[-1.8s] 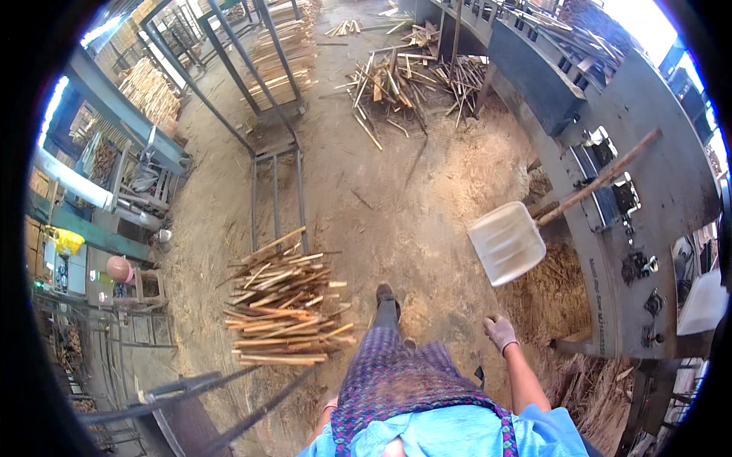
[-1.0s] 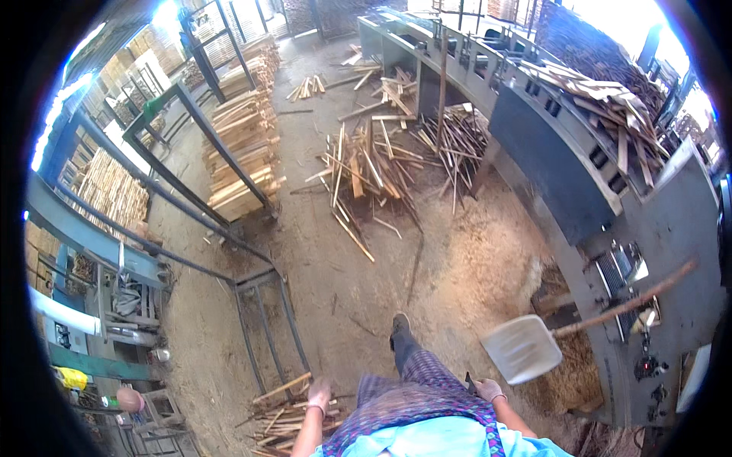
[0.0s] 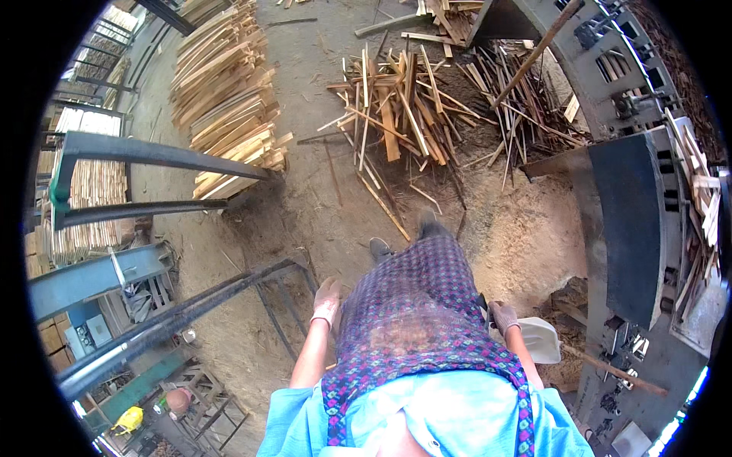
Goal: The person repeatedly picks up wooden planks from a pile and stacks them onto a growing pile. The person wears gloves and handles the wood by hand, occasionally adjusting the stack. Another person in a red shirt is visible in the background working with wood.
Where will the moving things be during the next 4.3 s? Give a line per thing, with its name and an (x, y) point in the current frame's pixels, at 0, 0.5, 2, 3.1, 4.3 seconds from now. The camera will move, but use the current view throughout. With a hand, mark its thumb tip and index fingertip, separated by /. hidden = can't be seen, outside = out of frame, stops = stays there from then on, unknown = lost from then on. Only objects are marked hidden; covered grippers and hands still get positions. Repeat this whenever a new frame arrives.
wide orange-brown wooden plank: (389, 126) (389, 126) (411, 122) (434, 140) (415, 142)
left hand: (337, 283)/(337, 280) (358, 258)/(338, 257) (382, 258)/(359, 247) (374, 242)/(358, 238) (323, 208)/(322, 214)
right hand: (489, 301)/(486, 307) (459, 200)/(462, 204) (415, 132)/(410, 131) (441, 163)/(442, 177) (465, 171)/(460, 184)

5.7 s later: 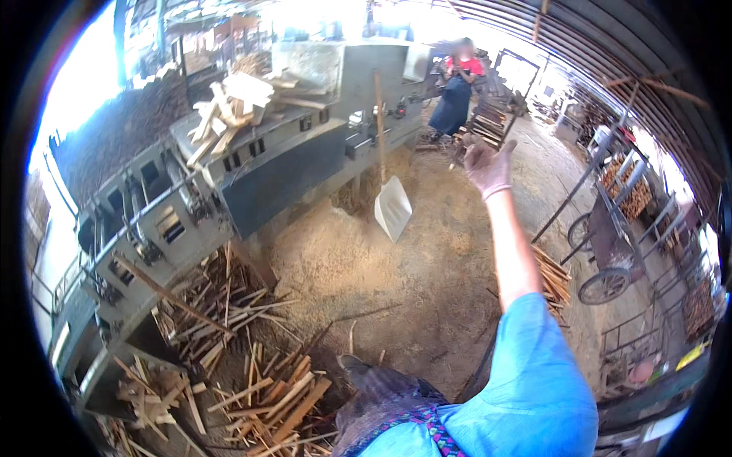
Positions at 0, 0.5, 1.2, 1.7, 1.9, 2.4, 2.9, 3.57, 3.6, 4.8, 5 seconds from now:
left hand: (314, 405)/(314, 405) (329, 409)/(327, 409) outside outside outside outside outside outside outside outside outside
right hand: (509, 146)/(464, 140) (438, 356)/(427, 366) (356, 368)/(372, 372) (372, 389)/(377, 387) (386, 364)/(396, 367) (378, 414)/(389, 411) (309, 418)/(319, 414) outside outside (163, 430)/(176, 427) (147, 425)/(155, 416)

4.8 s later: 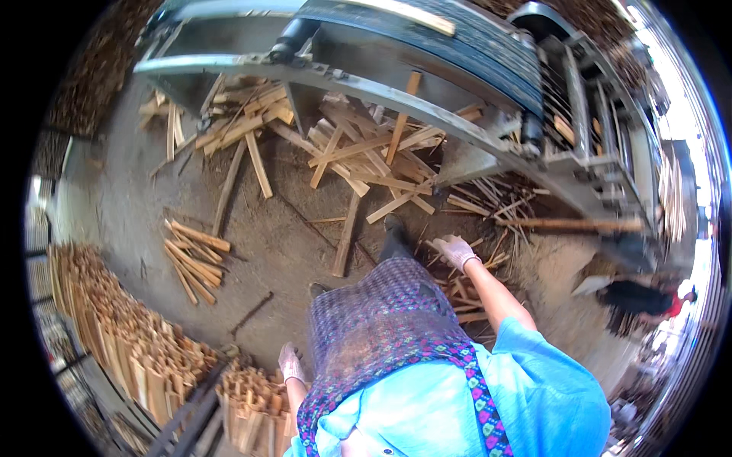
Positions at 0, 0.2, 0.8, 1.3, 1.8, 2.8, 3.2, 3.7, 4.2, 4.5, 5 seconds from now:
narrow golden wooden slat: (403, 118) (403, 118) (414, 112) (304, 224) (313, 255) (311, 260) stops
bundle of pale wooden planks: (372, 151) (372, 151) (372, 151) (372, 151) (372, 151) (380, 162) (380, 160) (376, 171) (373, 184) (378, 197) (372, 255)
left hand: (288, 346)/(292, 345) (325, 365)/(323, 364) (375, 362)/(355, 358) (349, 263)/(341, 260) (348, 264)/(334, 268) (371, 181)/(374, 185) (339, 166)/(345, 167) (365, 173)/(350, 173) (358, 176)/(366, 178) (376, 193)/(376, 195) (379, 255)/(385, 259)
right hand: (435, 247)/(441, 252) (426, 225)/(436, 222) (402, 120)/(412, 125) (334, 253)/(337, 249) (459, 130)/(457, 120) (362, 124)/(371, 106) (365, 130)/(374, 121) (367, 166)/(380, 157) (367, 177)/(377, 173) (379, 192)/(387, 192) (382, 252)/(395, 251)

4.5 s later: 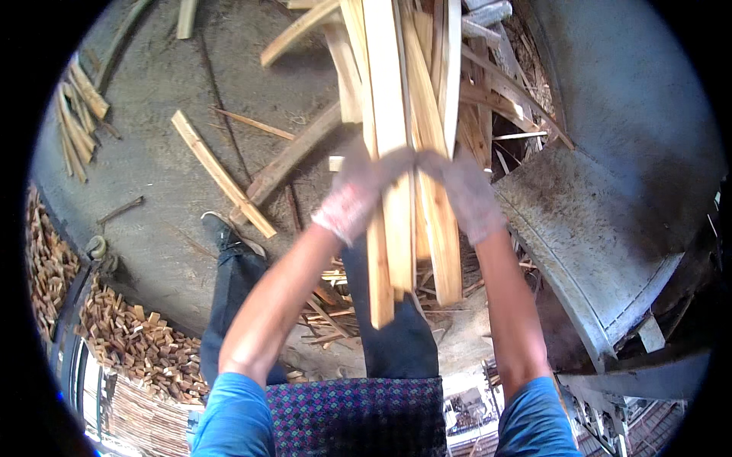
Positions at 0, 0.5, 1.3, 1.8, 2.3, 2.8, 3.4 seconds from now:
bundle of pale wooden planks: (403, 154) (333, 297) (229, 290) (159, 383) (135, 403) (117, 384) hidden
short light-brown wooden plank: (503, 105) (503, 105) (503, 105) (503, 105) (503, 105) (503, 105) (433, 96)
left hand: (413, 155)/(401, 147) (354, 326)/(353, 306) (244, 341)/(248, 293) (192, 416)/(189, 381) (155, 413)/(157, 404) (232, 372)/(219, 359) (314, 259)/(290, 228)
right hand: (418, 157)/(422, 153) (362, 320)/(374, 286) (273, 300)/(298, 274) (185, 412)/(168, 370) (142, 403)/(130, 378) (342, 285)/(369, 253) (440, 114)/(464, 85)

